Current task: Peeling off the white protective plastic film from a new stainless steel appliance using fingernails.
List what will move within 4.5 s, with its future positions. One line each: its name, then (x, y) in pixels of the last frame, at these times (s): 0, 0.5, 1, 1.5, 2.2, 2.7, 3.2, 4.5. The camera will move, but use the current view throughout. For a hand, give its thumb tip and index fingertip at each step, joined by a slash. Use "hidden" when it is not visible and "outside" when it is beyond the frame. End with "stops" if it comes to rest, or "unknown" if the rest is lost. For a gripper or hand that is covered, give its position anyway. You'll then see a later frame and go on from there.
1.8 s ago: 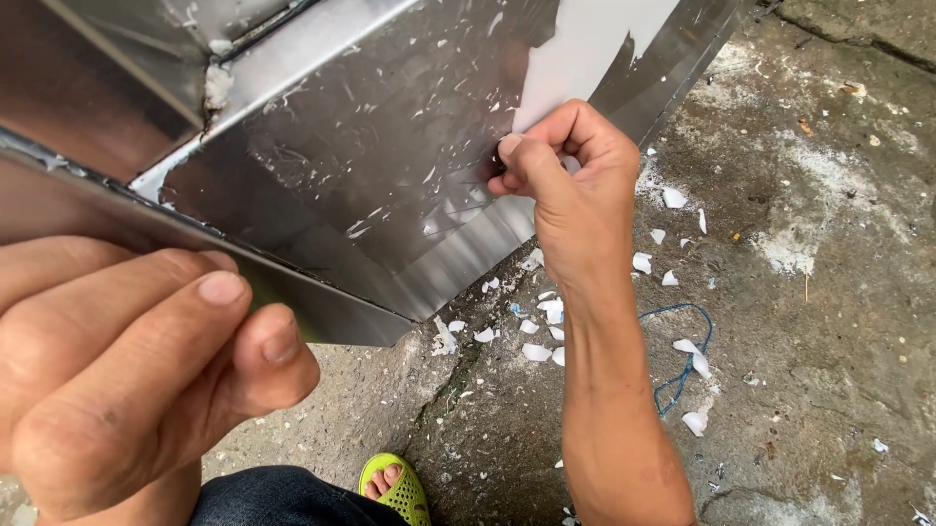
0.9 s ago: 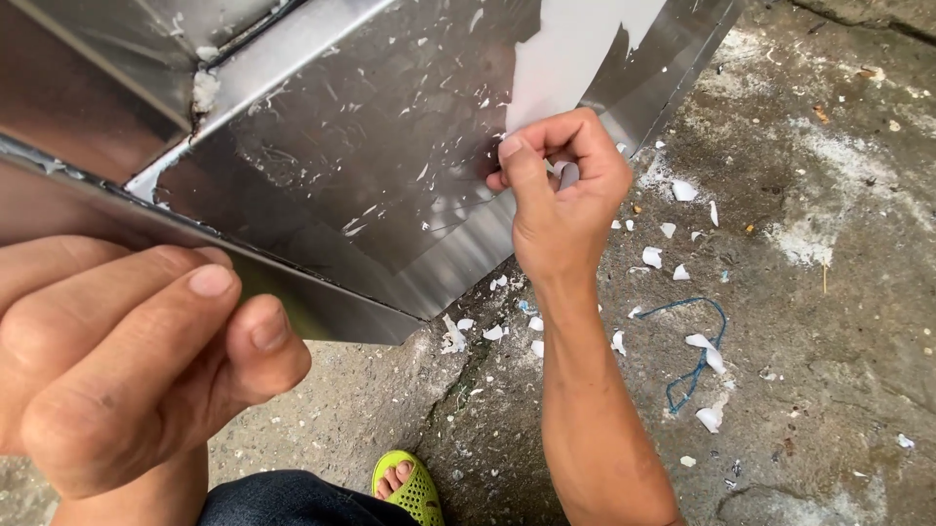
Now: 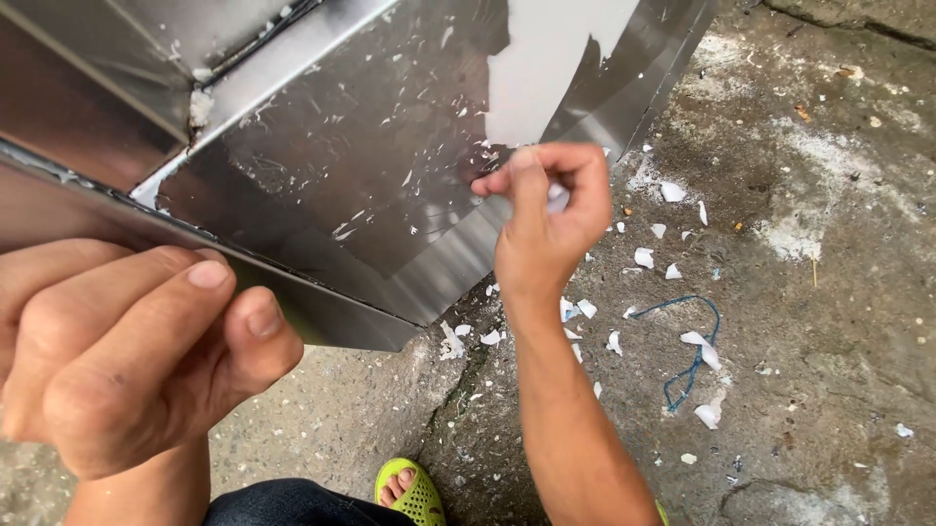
bunch of white film scraps: (556, 197) (533, 203) (530, 205) (527, 207) (541, 177) (541, 176) (545, 178) (519, 193)
left hand: (253, 275)/(206, 282) (249, 272)/(211, 285) (256, 275)/(202, 287) (252, 274)/(210, 288) (262, 307)/(183, 307) (280, 302)/(207, 291) (250, 270)/(207, 288) (257, 288)/(211, 292)
right hand: (519, 154)/(526, 161) (488, 160)/(493, 158) (490, 158)/(492, 164) (491, 167)/(494, 168) (493, 153)/(505, 164) (497, 150)/(515, 162) (506, 148)/(515, 161) (501, 156)/(503, 162)

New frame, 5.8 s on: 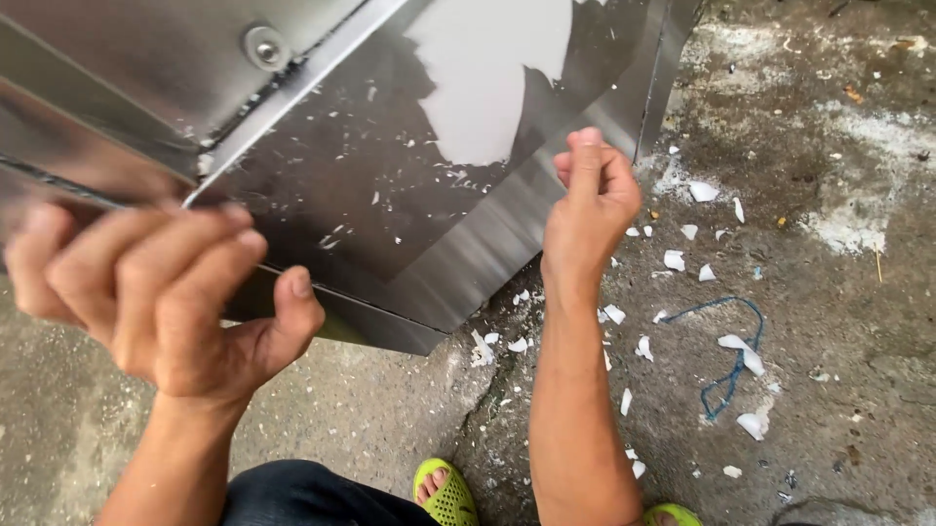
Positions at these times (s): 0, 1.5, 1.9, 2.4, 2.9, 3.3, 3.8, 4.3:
left hand: (293, 247)/(259, 232) (390, 197)/(333, 182) (379, 195)/(335, 172) (395, 205)/(344, 176) (404, 210)/(355, 188) (397, 193)/(358, 182) (413, 196)/(366, 184) (418, 197)/(367, 194)
right hand: (581, 136)/(562, 150) (515, 103)/(528, 94) (516, 96)/(522, 93) (519, 100)/(524, 95) (531, 101)/(529, 101) (527, 101)/(537, 99) (529, 100)/(533, 97) (533, 99)/(541, 90)

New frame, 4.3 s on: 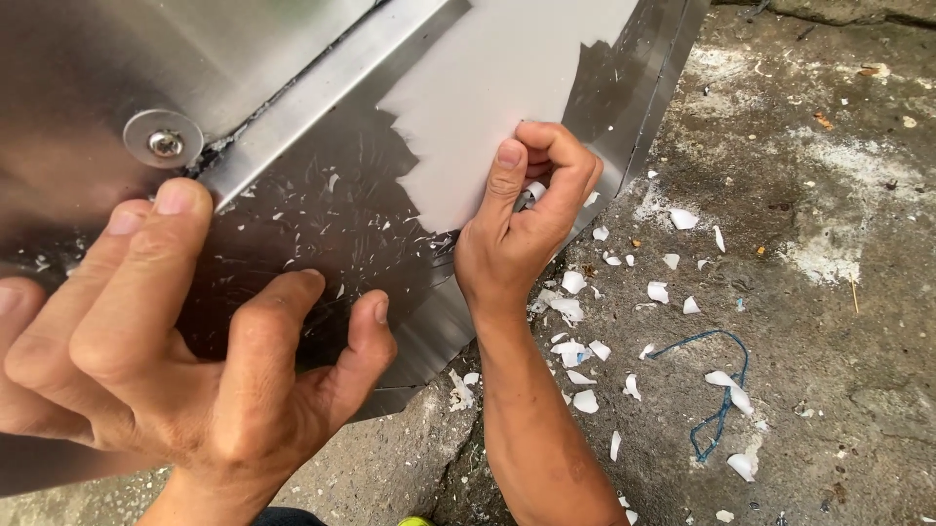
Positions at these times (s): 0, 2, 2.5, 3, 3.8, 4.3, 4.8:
bunch of white film scraps: (535, 191) (488, 194) (472, 179) (495, 180) (526, 186) (530, 182) (529, 170)
right hand: (509, 146)/(518, 132) (458, 139)/(471, 145) (450, 132)/(460, 142) (467, 127)/(481, 125) (487, 133)/(510, 121) (495, 130)/(500, 127) (508, 135)/(506, 140)

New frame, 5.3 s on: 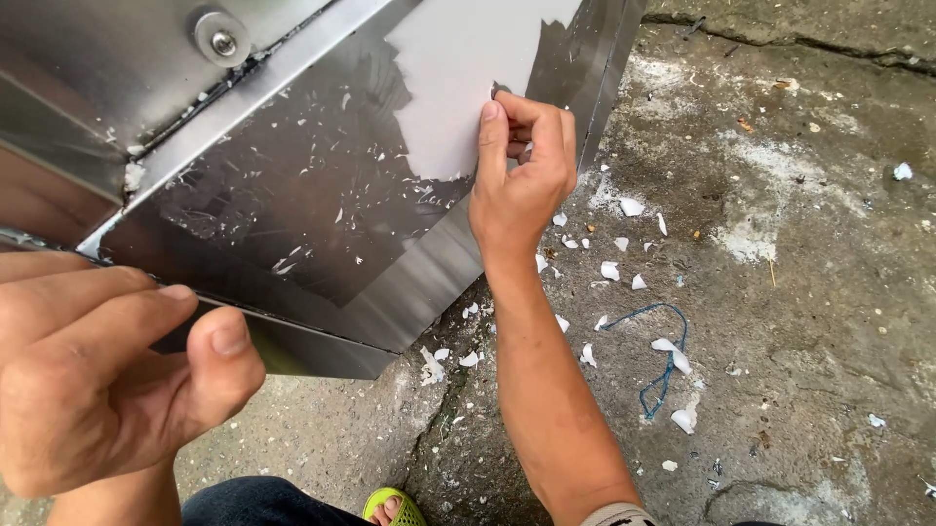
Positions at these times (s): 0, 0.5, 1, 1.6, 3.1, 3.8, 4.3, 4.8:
bunch of white film scraps: (526, 150) (533, 157) (539, 164) hidden (531, 173) (557, 177) (541, 202) (518, 204)
left hand: (224, 291)/(179, 294) (241, 298)/(188, 295) (232, 286)/(174, 298) (239, 282)/(183, 307) (229, 263)/(193, 291) (231, 264)/(188, 288) (232, 255)/(191, 279) (238, 247)/(196, 276)
right hand: (490, 106)/(496, 103) (507, 107)/(508, 109) (509, 119)/(526, 105) (506, 108)/(507, 110) (493, 130)/(498, 134) (517, 153)/(537, 130) (505, 161)/(509, 160) (479, 163)/(488, 168)

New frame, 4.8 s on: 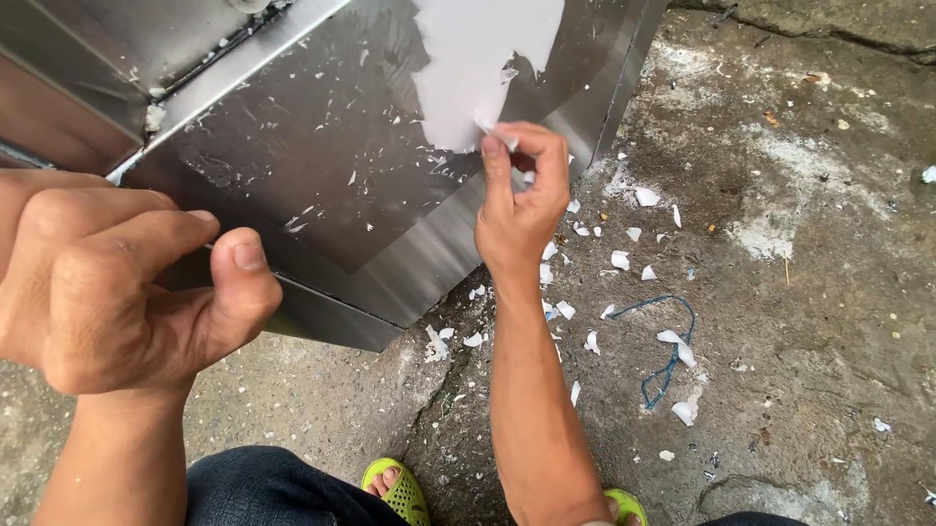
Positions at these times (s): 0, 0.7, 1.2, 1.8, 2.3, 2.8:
bunch of white film scraps: (526, 178) (550, 129) (528, 137) (547, 172) (568, 156) (587, 141)
left hand: (239, 202)/(197, 230) (233, 206)/(194, 237) (234, 207)/(196, 240) (232, 210)/(198, 247) (228, 221)/(193, 252) (228, 220)/(191, 251)
right hand: (488, 135)/(497, 140) (496, 80)/(521, 52) (493, 93)/(499, 94) (522, 130)/(527, 130) (574, 142)/(613, 124) (557, 96)/(555, 103)

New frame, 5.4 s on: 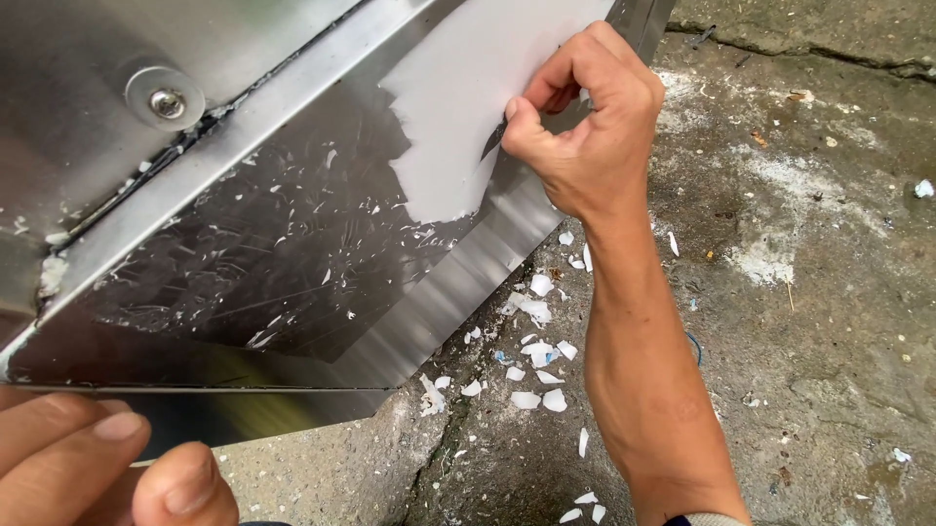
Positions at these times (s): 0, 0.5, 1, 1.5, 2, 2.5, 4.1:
right hand: (516, 104)/(536, 107) (521, 94)/(542, 107) (549, 107)/(565, 118) (547, 145)/(573, 109) (550, 135)/(557, 147) (622, 159)/(642, 154) (697, 70)/(675, 77)

